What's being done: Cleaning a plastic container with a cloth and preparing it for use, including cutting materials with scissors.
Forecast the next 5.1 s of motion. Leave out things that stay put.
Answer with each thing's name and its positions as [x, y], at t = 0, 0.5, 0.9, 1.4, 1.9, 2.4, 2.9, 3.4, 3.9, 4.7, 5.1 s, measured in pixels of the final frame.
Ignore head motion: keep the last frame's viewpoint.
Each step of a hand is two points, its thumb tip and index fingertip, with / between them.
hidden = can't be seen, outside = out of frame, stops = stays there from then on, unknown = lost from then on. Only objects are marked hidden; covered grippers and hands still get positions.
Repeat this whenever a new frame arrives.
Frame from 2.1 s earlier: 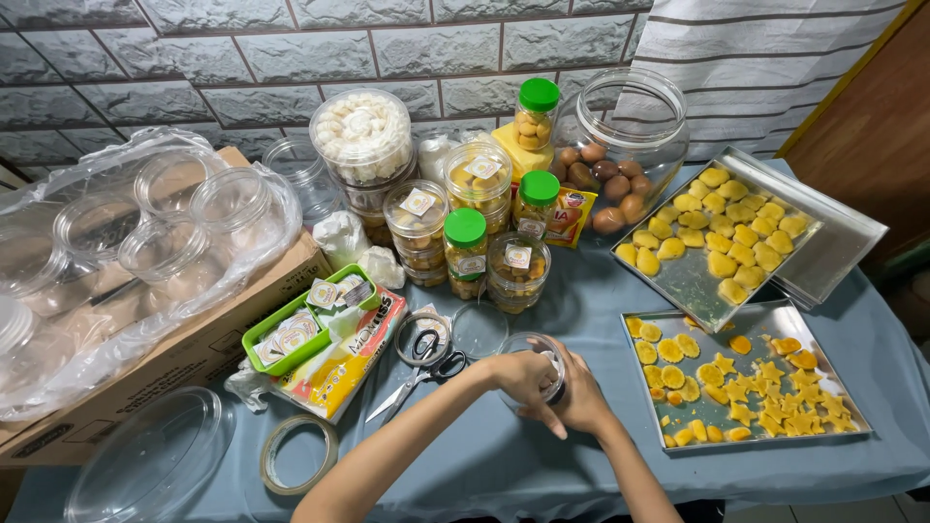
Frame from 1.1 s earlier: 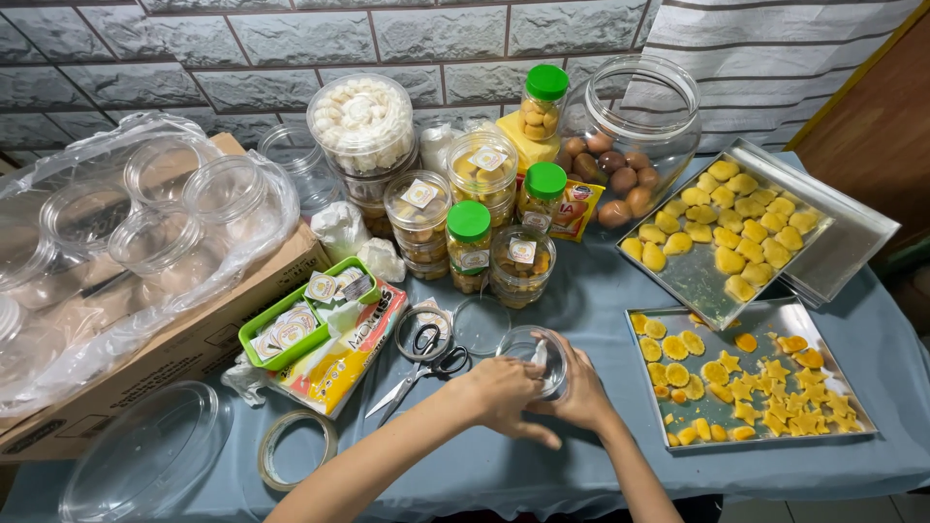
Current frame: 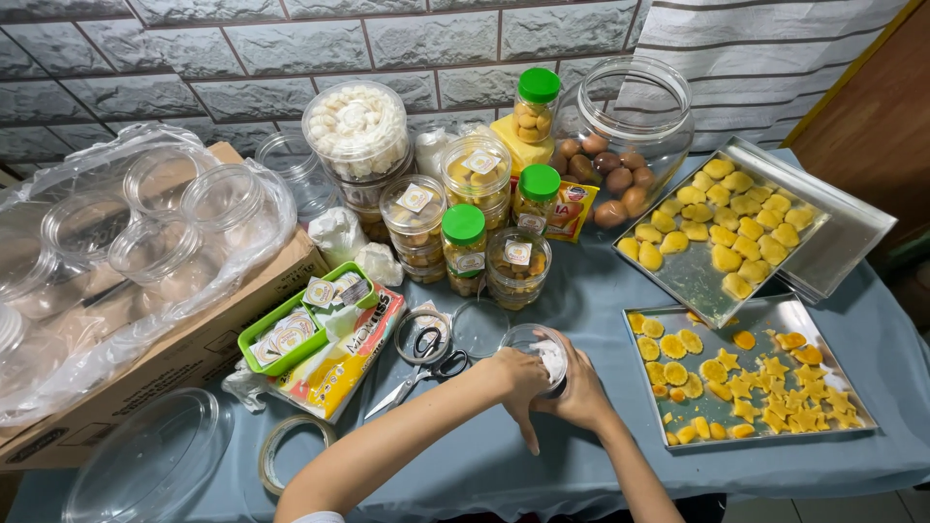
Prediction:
white wiping cloth: [549, 359] [547, 356] [546, 358] [526, 343] [541, 370] [540, 362] [540, 356] [551, 368] [551, 370] [552, 375] [539, 357]
left hand: [536, 454]/[516, 402] [561, 426]/[531, 367] [558, 439]/[540, 373] [559, 432]/[525, 375] [546, 465]/[509, 421] [535, 432]/[542, 384] [536, 451]/[552, 374] [539, 427]/[535, 393] [545, 432]/[533, 388] [537, 437]/[528, 401] [543, 441]/[519, 395]

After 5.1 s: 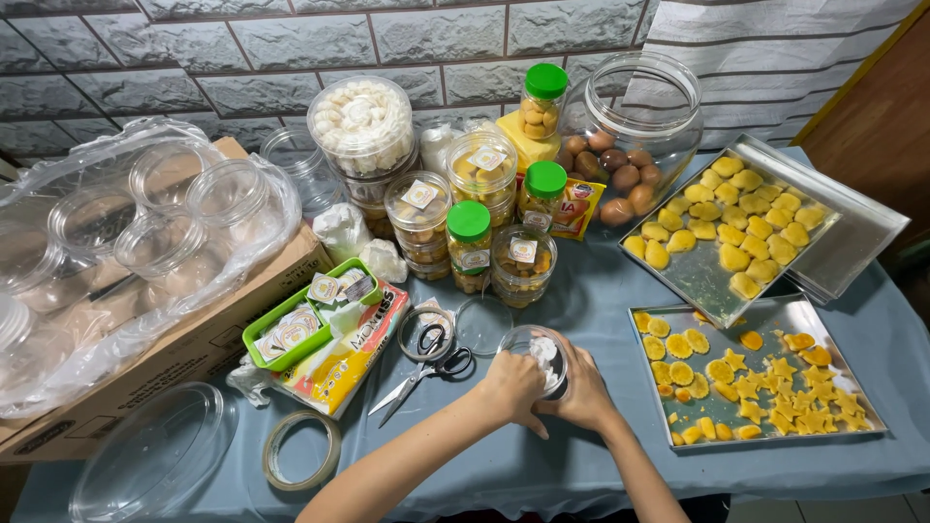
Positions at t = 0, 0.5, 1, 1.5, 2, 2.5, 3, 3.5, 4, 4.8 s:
small clear round plastic container: [533, 363] [531, 366] [535, 365] [535, 364] [535, 359] [543, 360] [566, 369] [554, 376] [549, 377] [568, 360]
white wiping cloth: [543, 354] [532, 352] [516, 348] [546, 354] [548, 353] [551, 345] [548, 347] [554, 365] [524, 330] [527, 351]
left hand: [547, 439]/[523, 392] [536, 425]/[518, 399] [526, 367]/[506, 349] [530, 374]/[523, 384] [533, 383]/[538, 376] [537, 356]/[530, 357] [544, 361]/[547, 359] [552, 364]/[553, 362] [523, 340]/[530, 329] [526, 362]/[529, 349]
right hand: [532, 409]/[541, 333] [526, 416]/[534, 339] [521, 410]/[539, 333] [520, 408]/[539, 333] [521, 399]/[547, 325] [523, 396]/[558, 327] [532, 404]/[589, 334] [530, 417]/[575, 343] [525, 418]/[578, 347] [541, 402]/[596, 330]

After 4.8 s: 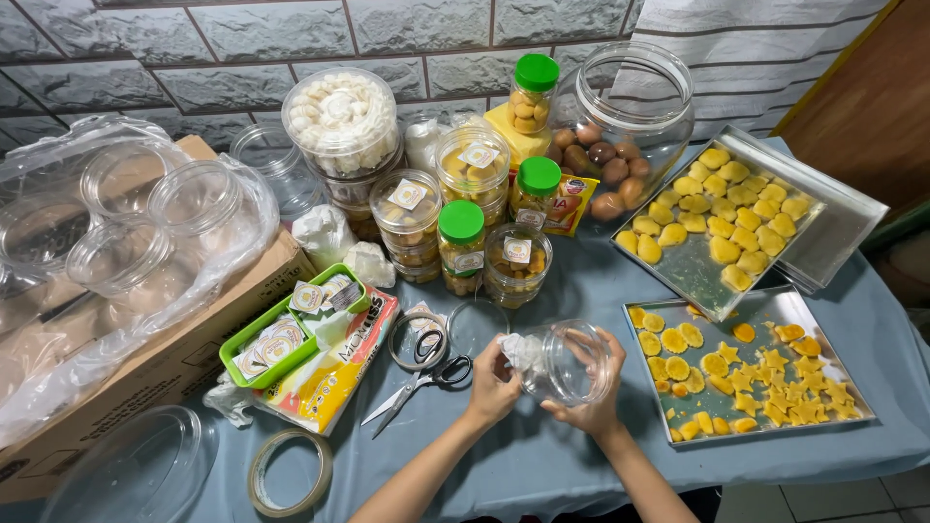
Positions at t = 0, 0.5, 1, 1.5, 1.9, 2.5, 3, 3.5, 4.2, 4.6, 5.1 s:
small clear round plastic container: [568, 363] [546, 352] [551, 358] [555, 363] [554, 362] [550, 362] [551, 368] [555, 375] [551, 370] [544, 358] [540, 358]
white wiping cloth: [523, 354] [509, 342] [538, 349] [550, 357] [548, 364] [546, 365] [539, 369] [543, 369] [541, 372] [538, 363] [529, 361]
left hand: [522, 365]/[526, 351] [514, 353]/[513, 348] [525, 373]/[525, 336] [559, 402]/[534, 324] [555, 403]/[529, 319] [549, 398]/[533, 328] [549, 404]/[539, 343] [555, 414]/[544, 352] [540, 402]/[539, 347] [541, 395]/[531, 336] [542, 392]/[520, 330]
right hand: [542, 408]/[596, 331] [521, 393]/[570, 315] [540, 397]/[541, 355] [559, 407]/[539, 361] [524, 403]/[539, 377] [523, 400]/[546, 386] [523, 401]/[553, 403] [518, 420]/[542, 382] [512, 407]/[546, 393] [512, 404]/[548, 378] [508, 404]/[544, 372]

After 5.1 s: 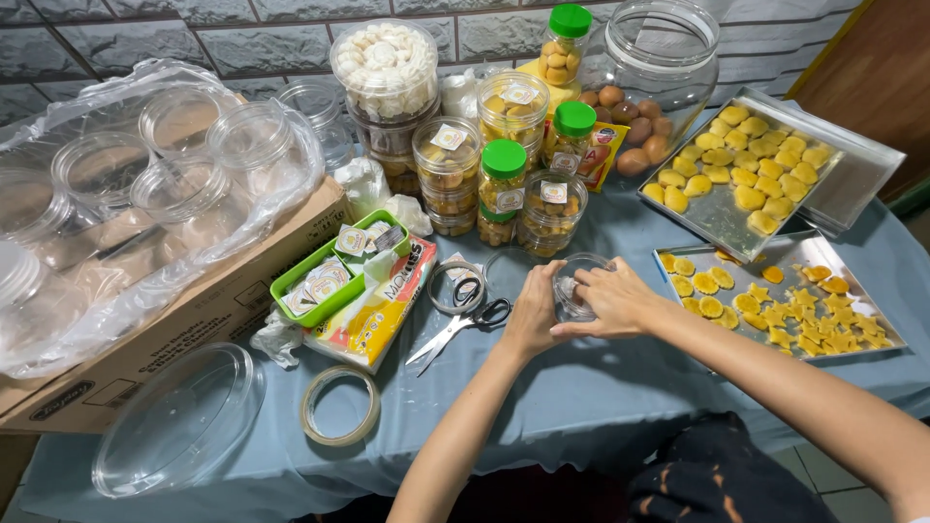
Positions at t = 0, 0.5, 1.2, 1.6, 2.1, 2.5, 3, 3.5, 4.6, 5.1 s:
white wiping cloth: [571, 295] [572, 289] [582, 290] [585, 270] [584, 267] [581, 267] [586, 272] [585, 274] hidden [635, 250]
right hand: [554, 334]/[585, 308] [555, 333]/[580, 304] [562, 311]/[581, 289] [563, 326]/[568, 298] [559, 341]/[572, 300] [551, 339]/[568, 301] [550, 339]/[572, 305] [547, 337]/[575, 309] [544, 325]/[592, 318] [647, 229]/[652, 265]

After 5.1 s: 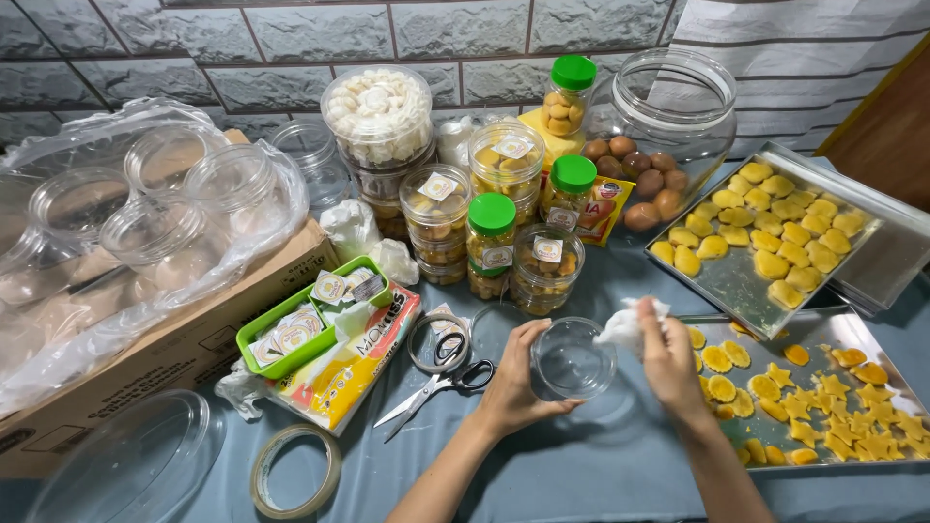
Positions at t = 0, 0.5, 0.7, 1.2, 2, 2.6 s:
small clear round plastic container: [573, 359] [559, 356] [572, 361] [576, 373] [559, 377] [589, 375]
white wiping cloth: [629, 325] [614, 347] [566, 342] [558, 382] [570, 364] [652, 279]
left hand: [579, 404]/[544, 323] [577, 399]/[533, 327] [577, 412]/[543, 334] [574, 409]/[565, 345] [568, 434]/[525, 339] [587, 426]/[567, 336]
right hand: [643, 304]/[648, 345] [613, 345]/[608, 337] [546, 428]/[545, 359] [535, 436]/[570, 421] [612, 344]/[559, 346] [627, 289]/[638, 313]

